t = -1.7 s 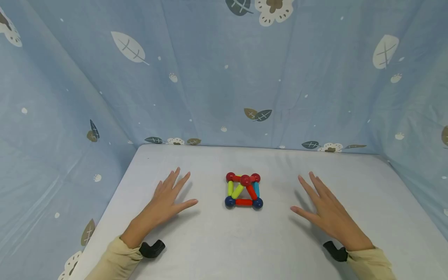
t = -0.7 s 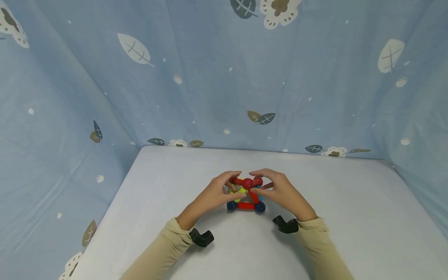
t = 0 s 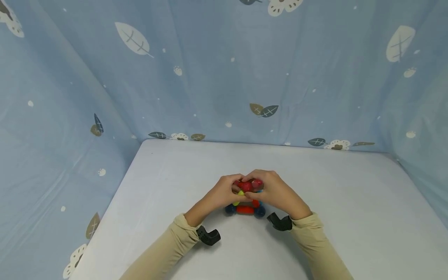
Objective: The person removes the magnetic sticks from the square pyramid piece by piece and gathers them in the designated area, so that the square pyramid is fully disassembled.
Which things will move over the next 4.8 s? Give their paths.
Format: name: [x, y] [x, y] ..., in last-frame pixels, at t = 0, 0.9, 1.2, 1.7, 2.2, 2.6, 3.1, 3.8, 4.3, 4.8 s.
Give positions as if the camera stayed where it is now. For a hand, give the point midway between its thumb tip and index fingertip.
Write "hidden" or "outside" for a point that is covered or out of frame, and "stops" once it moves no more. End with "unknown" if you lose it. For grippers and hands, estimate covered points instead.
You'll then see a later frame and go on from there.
red magnetic ball: [247, 187] [247, 187] [246, 186] [246, 185] [247, 181] [245, 184] [245, 181] [273, 163] [277, 168] [277, 168]
right hand: [243, 190] [242, 190] [242, 190] [242, 188] [242, 184] [241, 186] [241, 183] [272, 163] [277, 168] [277, 168]

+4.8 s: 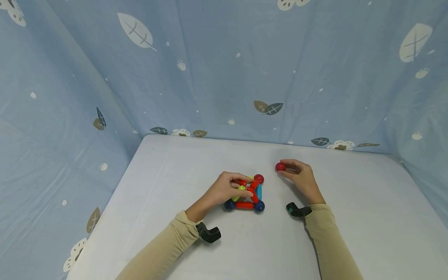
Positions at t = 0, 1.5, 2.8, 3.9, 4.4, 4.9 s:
red magnetic stick: [242, 183] [242, 183] [243, 185] [242, 183] [238, 176] [200, 171]
left hand: [252, 190] [256, 194] [243, 187] [242, 187] [237, 181] [198, 173]
right hand: [279, 168] [258, 193] stops

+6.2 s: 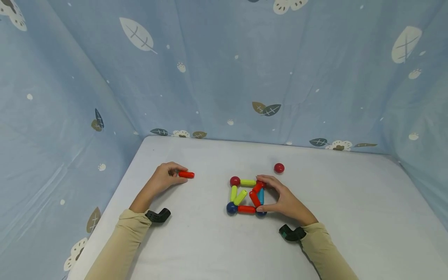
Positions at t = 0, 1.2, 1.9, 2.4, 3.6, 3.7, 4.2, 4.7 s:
left hand: [184, 177] [177, 175] [201, 182] [235, 201] [241, 203] stops

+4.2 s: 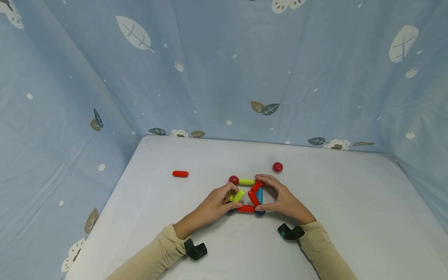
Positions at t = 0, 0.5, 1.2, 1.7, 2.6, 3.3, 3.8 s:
yellow-green magnetic stick: [239, 196] [237, 195] [235, 189] [204, 180] [187, 183] stops
left hand: [239, 202] [239, 201] [233, 195] [201, 184] [183, 186] [184, 185] [198, 183]

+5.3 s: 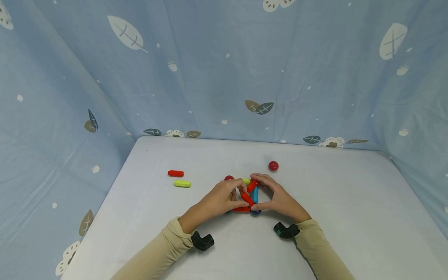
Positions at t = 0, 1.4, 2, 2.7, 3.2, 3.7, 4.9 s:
red magnetic stick: [247, 199] [244, 192] [242, 192] [212, 182] [174, 175] [163, 180] [162, 179]
left hand: [247, 202] [243, 196] [242, 197] [213, 185] [173, 178] [161, 183] [158, 181]

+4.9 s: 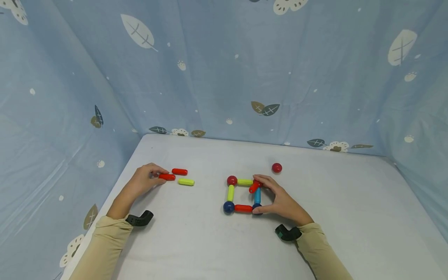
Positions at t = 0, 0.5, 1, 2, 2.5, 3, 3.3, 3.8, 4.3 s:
left hand: [163, 179] [162, 179] [161, 177] [210, 178] [243, 187] [256, 194] [253, 189] [250, 187] [249, 184]

